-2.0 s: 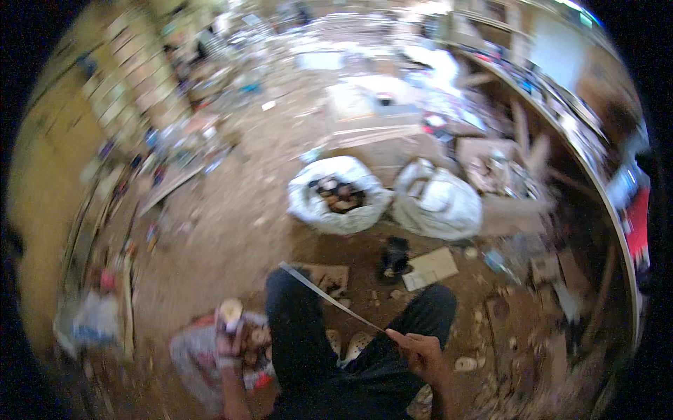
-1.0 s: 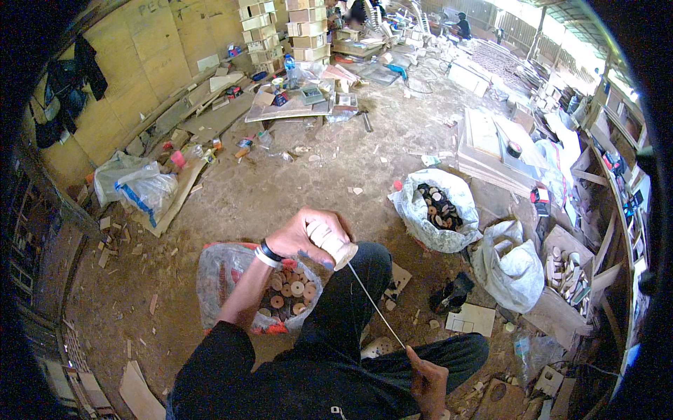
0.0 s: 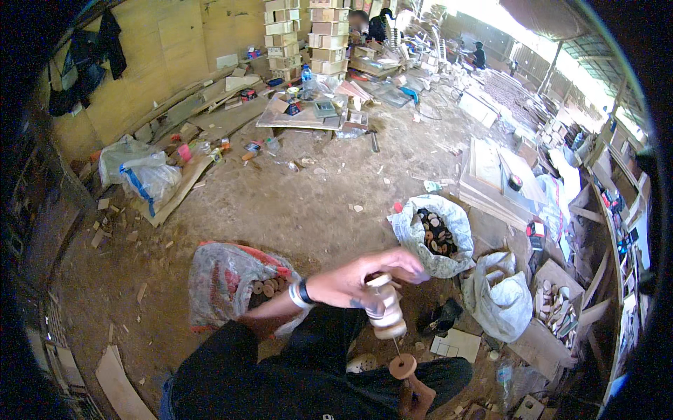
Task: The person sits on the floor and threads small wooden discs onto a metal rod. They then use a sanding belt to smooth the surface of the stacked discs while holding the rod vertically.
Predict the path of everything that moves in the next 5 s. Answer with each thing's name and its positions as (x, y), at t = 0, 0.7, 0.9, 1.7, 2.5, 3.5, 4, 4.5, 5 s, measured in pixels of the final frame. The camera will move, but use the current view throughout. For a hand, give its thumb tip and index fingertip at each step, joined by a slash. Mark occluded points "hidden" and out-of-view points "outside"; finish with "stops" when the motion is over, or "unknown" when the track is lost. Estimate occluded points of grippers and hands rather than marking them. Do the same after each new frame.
thin metal rod for threading discs: (396, 345) hidden hidden (479, 323) (466, 316) stops
left hand: (390, 317)/(421, 267) outside (497, 387)/(519, 365) (271, 312)/(263, 301) (270, 285)/(267, 283) (274, 281)/(270, 282) (267, 302)/(271, 294) (268, 313)/(269, 302) (272, 318)/(275, 309)
right hand: (409, 383)/(406, 371) (458, 390)/(455, 389) (461, 392)/(457, 392) (454, 374)/(448, 372) (451, 372)/(441, 373) stops

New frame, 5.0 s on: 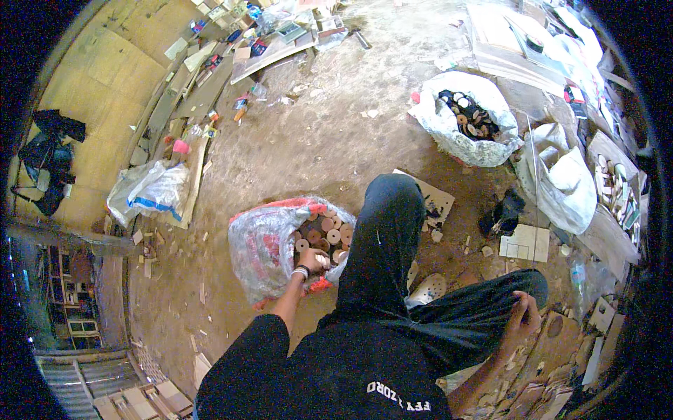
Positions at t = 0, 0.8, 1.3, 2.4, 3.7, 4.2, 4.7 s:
thin metal rod for threading discs: (536, 220) (410, 274) (420, 286) (436, 271) (527, 366) (480, 247) (492, 245)
handful of wooden discs: (321, 260) (339, 209) (370, 224) (402, 228) hidden hidden hidden
left hand: (325, 265)/(325, 253) (345, 243)/(357, 188) (365, 263)/(394, 216) (362, 294)/(441, 182) (541, 390)/(554, 375) (310, 224)/(314, 223) (304, 246)/(300, 238)
right hand: (523, 297)/(516, 296) (468, 342)/(455, 316) (465, 342)/(455, 320) (477, 335)/(471, 323) (512, 356)/(510, 341) (497, 318)/(496, 313) (496, 319)/(495, 315)

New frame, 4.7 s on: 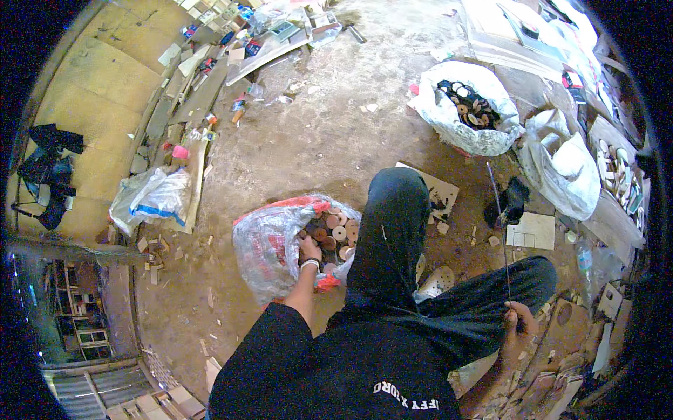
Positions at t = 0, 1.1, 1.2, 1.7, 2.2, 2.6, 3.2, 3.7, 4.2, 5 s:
thin metal rod for threading discs: (504, 236) (489, 240) (486, 234) (486, 234) (458, 244) (461, 241) (455, 244) (435, 250) (433, 261) (447, 265)
handful of wooden discs: hidden hidden hidden hidden hidden (337, 230) (332, 215) (359, 177) (365, 196) (376, 188)
left hand: (313, 245)/(308, 237) (332, 236)/(322, 229) (336, 247)/(326, 234) (346, 230)/(335, 222) (346, 226)/(336, 221) (343, 229)/(335, 223) (327, 207)/(328, 200) (354, 201)/(357, 153) (368, 231)/(384, 179) (380, 227)/(398, 169)
right hand: (511, 310)/(509, 305) (508, 311)/(507, 306) (508, 310)/(507, 304) (507, 312)/(507, 308) (504, 312)/(503, 308) (504, 308)/(503, 305) (500, 313)/(499, 308) (485, 314)/(485, 305) (482, 316)/(480, 307) (488, 314)/(484, 305)

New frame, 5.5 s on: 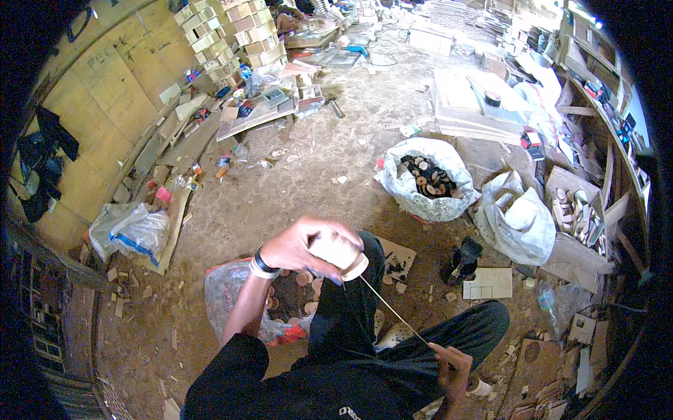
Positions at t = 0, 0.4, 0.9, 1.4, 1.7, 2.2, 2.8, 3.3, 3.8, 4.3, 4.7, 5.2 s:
thin metal rod for threading discs: (394, 312) (409, 315) (441, 327) (545, 389) (595, 370) (558, 400) (543, 389) (494, 267) (497, 249) (498, 247) (499, 239) (501, 241)
handful of wooden discs: (339, 253) (365, 263) (401, 270) hidden hidden hidden hidden hidden hidden hidden hidden hidden
left hand: (340, 282)/(357, 242) (356, 292)/(384, 234) (387, 253)/(429, 237) (544, 388)/(555, 379) (592, 391)/(591, 384) (425, 210)/(435, 208) (282, 297)/(286, 298) (257, 301)/(249, 297) (292, 305)/(286, 294) (274, 304)/(274, 298) (272, 293)/(271, 288) (283, 303)/(271, 289)
right hand: (439, 353)/(434, 344) (443, 353)/(440, 343) (454, 352)/(455, 351) (515, 383)/(519, 374) (509, 391)/(514, 378) unknown

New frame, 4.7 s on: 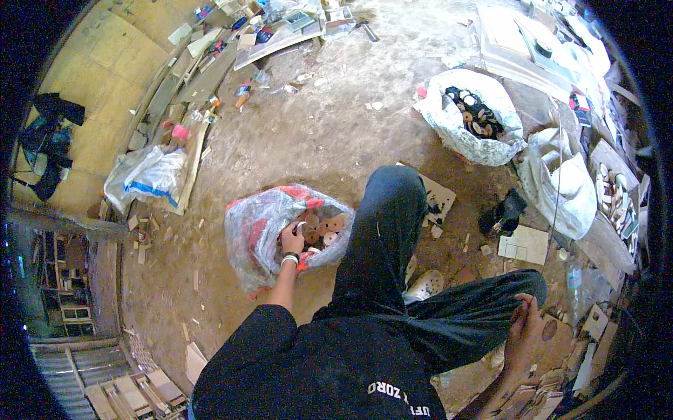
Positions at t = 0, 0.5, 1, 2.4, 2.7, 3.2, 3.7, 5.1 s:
thin metal rod for threading discs: (557, 205) (559, 208) (556, 212) (469, 229) (467, 228) (536, 289) hidden (576, 252)
handful of wooden discs: (301, 230) (303, 235) (316, 245) (441, 125) (437, 124) (546, 317) hidden hidden
left hand: (301, 227)/(299, 222) (312, 239)/(300, 223) (316, 248)/(314, 236) (412, 103)/(447, 96) (401, 100)/(438, 93) (552, 295)/(568, 280) (592, 405)/(587, 396) (342, 247)/(333, 238)
right hand: (525, 302)/(519, 299) (526, 301)/(521, 298) (525, 301)/(519, 300) (484, 318)/(492, 286) (484, 317)/(491, 282) (517, 319)/(525, 303) (546, 376)/(552, 370) (520, 333)/(519, 323)

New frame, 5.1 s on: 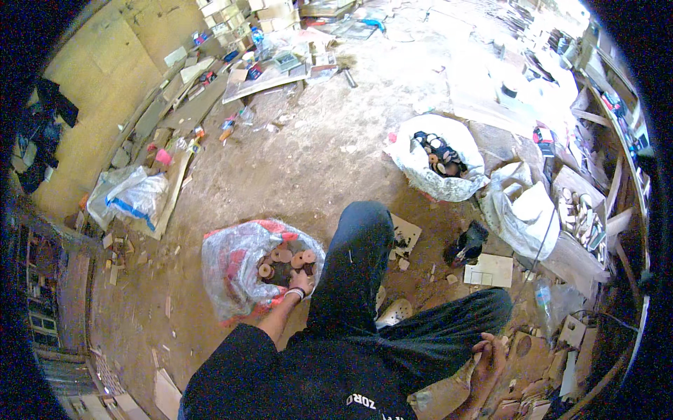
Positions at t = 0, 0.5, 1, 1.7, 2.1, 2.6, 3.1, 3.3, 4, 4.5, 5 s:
thin metal rod for threading discs: (534, 265) (488, 267) (453, 252) (456, 251) (468, 254) (468, 257) (566, 344) (579, 364) (597, 331) (585, 283) (560, 148)
handful of wooden discs: (303, 272) (294, 222) (430, 141) (446, 159) (473, 173) (479, 183) hidden hidden hidden hidden hidden
left hand: (312, 281)/(303, 273) (289, 222)/(295, 216) (404, 119)/(429, 119) (428, 132)/(446, 131) (443, 145)/(454, 134) (464, 155)/(466, 131) (548, 353)/(548, 350) (567, 369)/(567, 365) (498, 263)/(502, 265) (459, 223)/(461, 227) (561, 186)/(558, 129)
right hand: (488, 344)/(486, 335) (472, 353)/(479, 328) (462, 349)/(470, 320) (464, 348)/(468, 318) (465, 350)/(472, 319) (465, 347)/(473, 318) (494, 369)/(506, 356) (521, 384)/(533, 373) unknown

